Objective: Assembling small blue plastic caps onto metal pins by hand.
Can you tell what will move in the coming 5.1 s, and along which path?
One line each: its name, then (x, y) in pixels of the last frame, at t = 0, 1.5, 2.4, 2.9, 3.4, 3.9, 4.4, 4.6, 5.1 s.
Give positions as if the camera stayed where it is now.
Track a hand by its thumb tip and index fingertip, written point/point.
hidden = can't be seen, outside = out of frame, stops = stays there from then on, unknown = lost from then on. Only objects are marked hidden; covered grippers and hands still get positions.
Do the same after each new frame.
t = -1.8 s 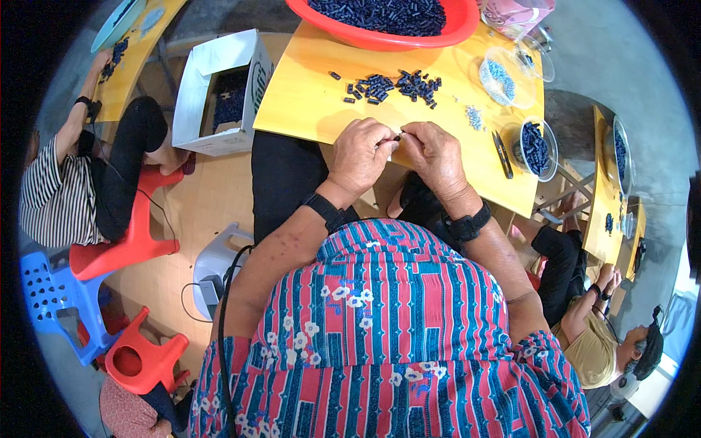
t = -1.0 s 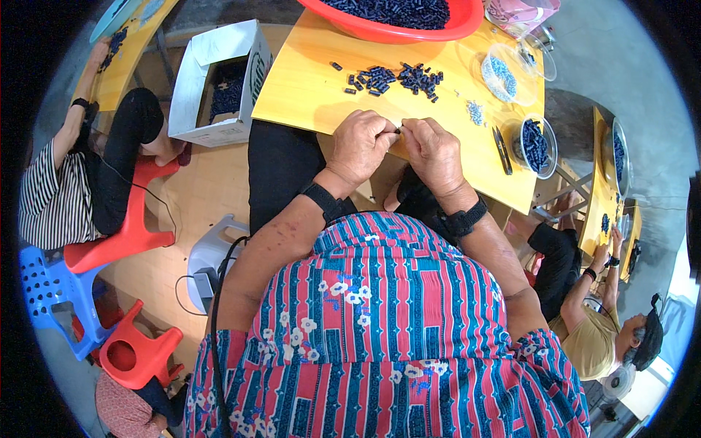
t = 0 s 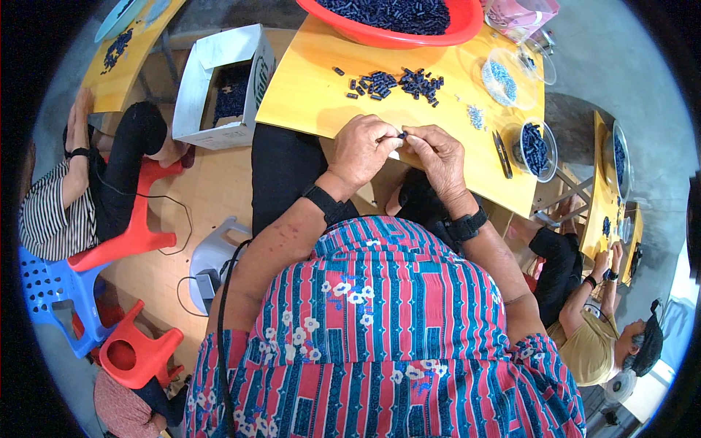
dark blue plastic cap: (402, 136) (406, 146) hidden hidden hidden (399, 144) (432, 139) (490, 140) hidden
left hand: (396, 142)/(392, 138) (400, 152)/(397, 148) (398, 166)/(393, 150) (405, 180)/(396, 159) (401, 155)/(398, 151) (396, 153)/(398, 151) (388, 147)/(391, 147) (387, 149)/(390, 147) (387, 161)/(391, 155)
right hand: (411, 141)/(407, 134) (413, 107)/(406, 107) (350, 171)/(349, 131) (353, 178)/(349, 135) (420, 111)/(398, 106) (406, 154)/(400, 137) (425, 149)/(432, 131) (486, 143)/(497, 129) (519, 143)/(524, 136)

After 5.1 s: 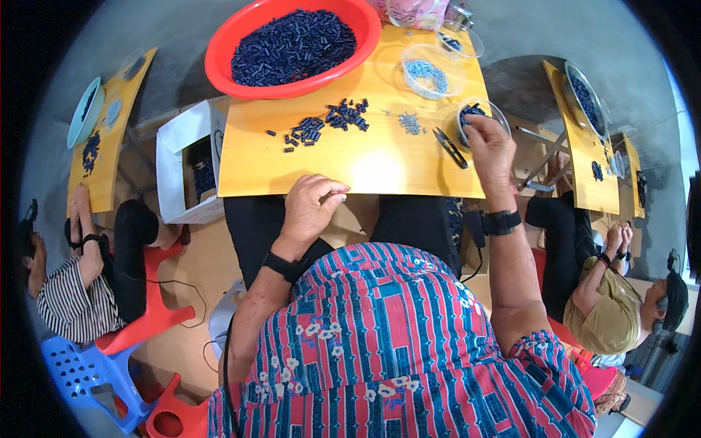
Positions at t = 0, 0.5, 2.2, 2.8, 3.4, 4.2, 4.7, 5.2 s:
dark blue plastic cap: hidden hidden hidden (359, 145) (354, 165) (348, 178) stops
left hand: (340, 196)/(342, 190) (343, 198)/(346, 194) (345, 200)/(347, 195) (345, 199)/(347, 194) (340, 186)/(340, 172) (342, 184)/(342, 177) (345, 186)/(346, 182) (347, 188)/(346, 187)
right hand: (465, 129)/(467, 120) (377, 134)/(373, 129) (377, 129)/(369, 123) (367, 146)/(363, 144) (362, 168)/(358, 160) (354, 183)/(345, 167) (356, 182)/(346, 175) (354, 187)/(343, 178)

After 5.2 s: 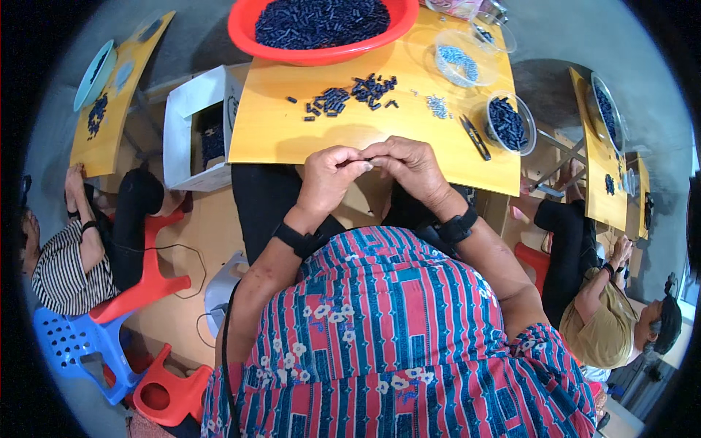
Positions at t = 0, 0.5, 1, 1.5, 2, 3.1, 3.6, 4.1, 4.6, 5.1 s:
right hand: (374, 165)/(364, 154) (376, 164)/(367, 159) (377, 165)/(373, 155) (457, 126)/(456, 131) (457, 122)/(456, 123) (440, 129)/(441, 130) (445, 134)/(441, 129) (436, 137)/(432, 133) (434, 130)/(425, 123) (384, 148)/(378, 147)

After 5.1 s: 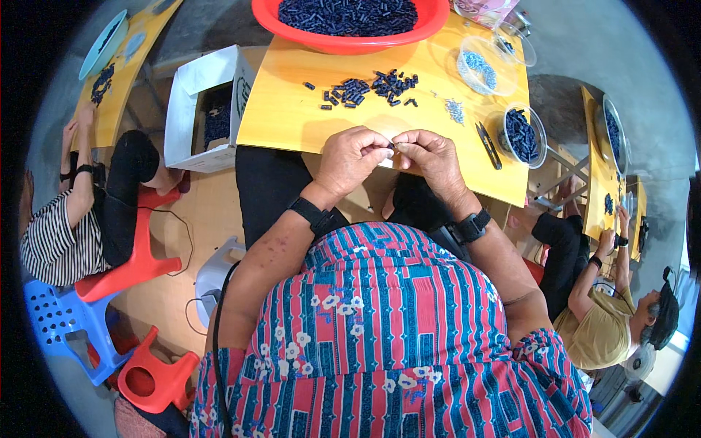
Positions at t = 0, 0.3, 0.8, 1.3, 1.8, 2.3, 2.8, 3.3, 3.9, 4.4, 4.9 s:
small dark blue plastic peg: (414, 103) (414, 103) (414, 103) (414, 103) (414, 103) (414, 103) (415, 111) (415, 120) (414, 132) (396, 142) (397, 142)
right hand: (400, 145)/(394, 143) (398, 144)/(391, 142) (399, 145)/(395, 139) (402, 147)/(397, 140) (399, 155)/(394, 147) (417, 108)/(415, 94) (422, 114)/(419, 113) (419, 130)/(418, 124) (418, 130)/(408, 127) (401, 141)/(393, 136) (402, 142)/(394, 136)

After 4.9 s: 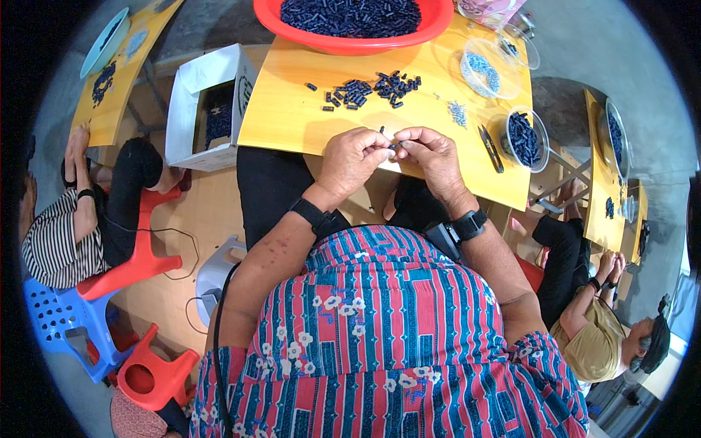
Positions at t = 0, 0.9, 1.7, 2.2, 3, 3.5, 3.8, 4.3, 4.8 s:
right hand: (404, 144)/(396, 138) (403, 142)/(397, 140) (397, 150)/(390, 144) (403, 153)/(390, 146) (401, 145)/(396, 142) (400, 148)/(389, 140) (403, 144)/(396, 140) (395, 153)/(393, 152) (394, 159)/(395, 157)

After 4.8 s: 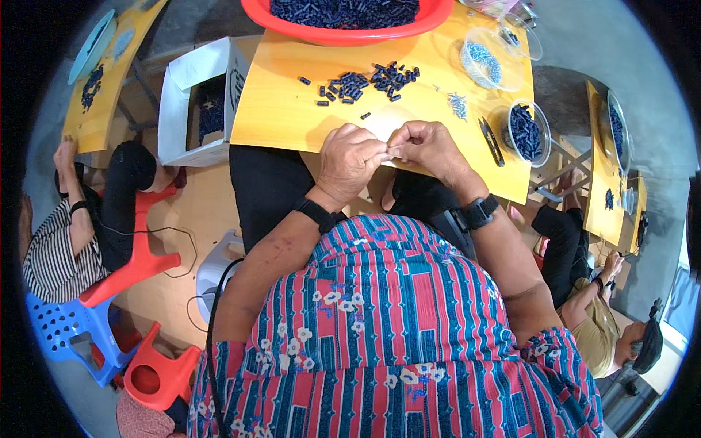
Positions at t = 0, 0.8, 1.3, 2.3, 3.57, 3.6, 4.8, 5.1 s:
left hand: (388, 158)/(381, 151) (378, 152)/(376, 136) (392, 180)/(377, 144) (385, 154)/(383, 154) (373, 155)/(378, 150) (374, 154)/(380, 149) (370, 154)/(371, 150) (375, 157)/(377, 153)
right hand: (391, 152)/(392, 151) (334, 153)/(329, 123) (328, 184)/(321, 131) (389, 163)/(387, 138) (524, 128)/(533, 116) (524, 127)/(532, 115) (400, 136)/(401, 129) (388, 159)/(385, 150)

